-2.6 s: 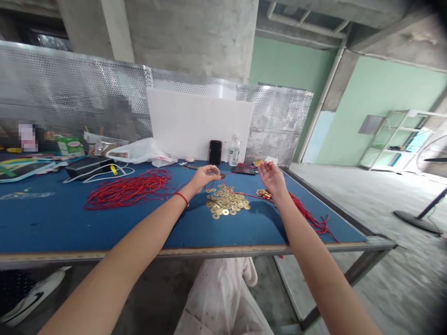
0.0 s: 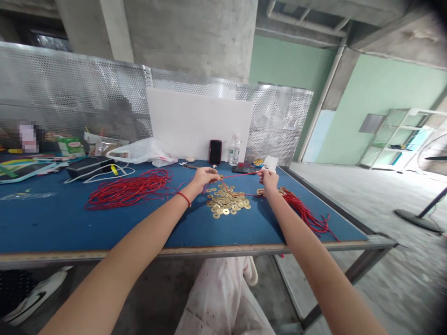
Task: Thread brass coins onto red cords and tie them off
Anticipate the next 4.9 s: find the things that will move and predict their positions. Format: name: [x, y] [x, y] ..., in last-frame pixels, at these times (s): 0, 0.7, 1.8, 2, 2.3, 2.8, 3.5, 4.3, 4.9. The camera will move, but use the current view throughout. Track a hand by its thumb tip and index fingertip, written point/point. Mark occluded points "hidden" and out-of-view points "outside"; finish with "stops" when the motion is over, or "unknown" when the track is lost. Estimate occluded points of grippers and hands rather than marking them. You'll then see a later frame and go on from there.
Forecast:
red cord threaded with brass coins: [222, 178] [224, 181] [218, 174] [218, 175] [228, 176] [229, 177] [230, 181] [231, 183] [232, 184]
left hand: [223, 178]/[218, 173] [224, 179]/[221, 175] [217, 175]/[214, 170] [217, 176]/[215, 172] [227, 177]/[226, 173] [227, 177]/[227, 172] [228, 178]/[231, 176] [232, 184]/[231, 175] [232, 187]/[233, 175]
right hand: [262, 171]/[258, 172] [230, 181]/[231, 178] [268, 164]/[266, 163] [268, 163]/[267, 163] [243, 168]/[242, 172] [232, 180]/[230, 185] [231, 182]/[231, 187] [233, 183]/[234, 185] [233, 183]/[234, 185]

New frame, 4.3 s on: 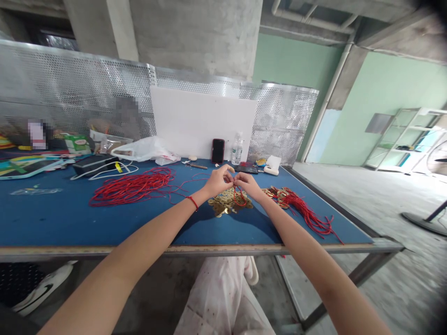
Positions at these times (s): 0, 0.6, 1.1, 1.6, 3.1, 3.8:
red cord threaded with brass coins: [233, 182] [234, 183] [226, 177] [228, 180] [233, 189] [233, 189]
left hand: [234, 184]/[234, 174] [234, 186]/[235, 174] [229, 183]/[228, 174] [229, 184]/[227, 175] [235, 193]/[235, 190] [235, 191]/[235, 189]
right hand: [235, 182]/[236, 184] [236, 183]/[236, 184] [280, 169]/[281, 170] [230, 185]/[230, 188] [235, 199]/[234, 195] [231, 204]/[234, 197]

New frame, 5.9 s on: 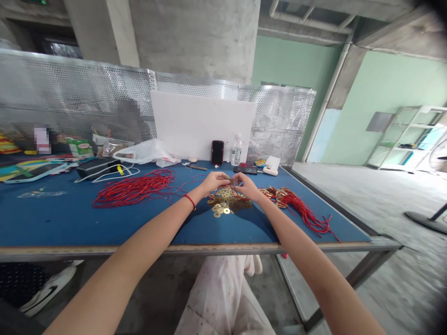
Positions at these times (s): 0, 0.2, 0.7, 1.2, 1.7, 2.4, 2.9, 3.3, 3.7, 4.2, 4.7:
red cord threaded with brass coins: [231, 181] [230, 180] [226, 179] [230, 180] [232, 182] [232, 184] [233, 184] [233, 182] [231, 183] [229, 183] [222, 177]
left hand: [233, 183]/[230, 182] [230, 181]/[228, 180] [227, 179]/[225, 178] [230, 181]/[227, 179] [231, 181]/[229, 180] [233, 184]/[230, 182] [233, 184]/[231, 183] [232, 183]/[231, 182] [232, 185]/[231, 184] [229, 183]/[228, 182] [224, 178]/[221, 177]
right hand: [234, 187]/[233, 182] [236, 182]/[236, 180] [265, 162]/[263, 162] [250, 169]/[248, 170] [236, 184]/[234, 184] [235, 186]/[234, 186] [234, 186]/[235, 187] [235, 185]/[235, 186] [234, 186]/[232, 181] [244, 173]/[245, 175] [267, 168]/[273, 171]

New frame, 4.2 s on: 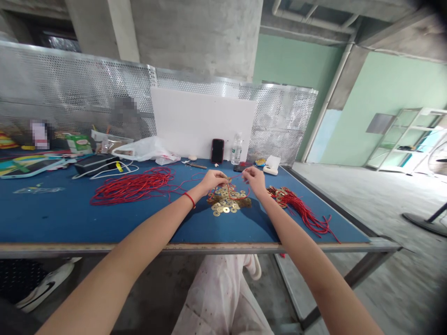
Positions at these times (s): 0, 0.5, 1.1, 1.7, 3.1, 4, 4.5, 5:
red cord threaded with brass coins: [229, 181] [222, 176] [224, 179] [216, 177] [230, 181] [231, 182] [232, 183] [228, 180]
left hand: [229, 182]/[227, 181] [224, 177]/[221, 176] [229, 178]/[225, 177] [221, 173]/[218, 171] [229, 183]/[228, 182] [232, 187]/[229, 185] [233, 187]/[232, 185] [227, 182]/[225, 181]
right hand: [244, 172]/[245, 174] [267, 168]/[273, 170] [226, 192]/[224, 194] [249, 167]/[247, 162] [233, 183]/[236, 190] [230, 184]/[232, 185] [232, 184]/[237, 183] [272, 167]/[276, 171]

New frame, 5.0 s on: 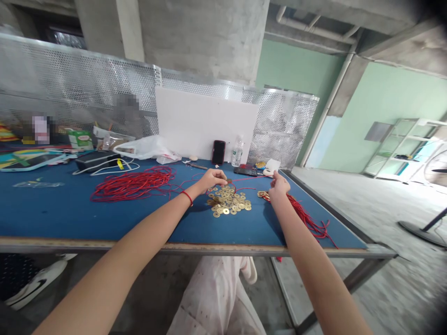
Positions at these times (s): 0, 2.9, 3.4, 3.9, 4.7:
right hand: [273, 170]/[276, 175] [229, 182]/[231, 186] [226, 186]/[228, 191] [227, 185]/[229, 191] [234, 181]/[234, 187]

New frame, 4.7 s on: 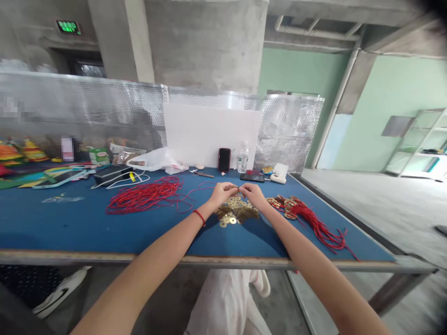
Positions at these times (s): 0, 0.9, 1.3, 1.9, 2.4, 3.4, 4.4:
red cord threaded with brass coins: [238, 190] [234, 197] [235, 197] [239, 194] [237, 191] [229, 186] [240, 191]
left hand: [240, 190]/[238, 190] [232, 196]/[233, 197] [235, 195]/[235, 197] [239, 193]/[238, 195] [239, 191]/[235, 193] [233, 184]/[230, 185] [241, 190]/[237, 191]
right hand: [240, 189]/[240, 195] [237, 205]/[238, 203] [238, 210]/[238, 207] [242, 192]/[241, 192] [239, 195]/[240, 191] [273, 170]/[269, 166] [244, 190]/[244, 185]

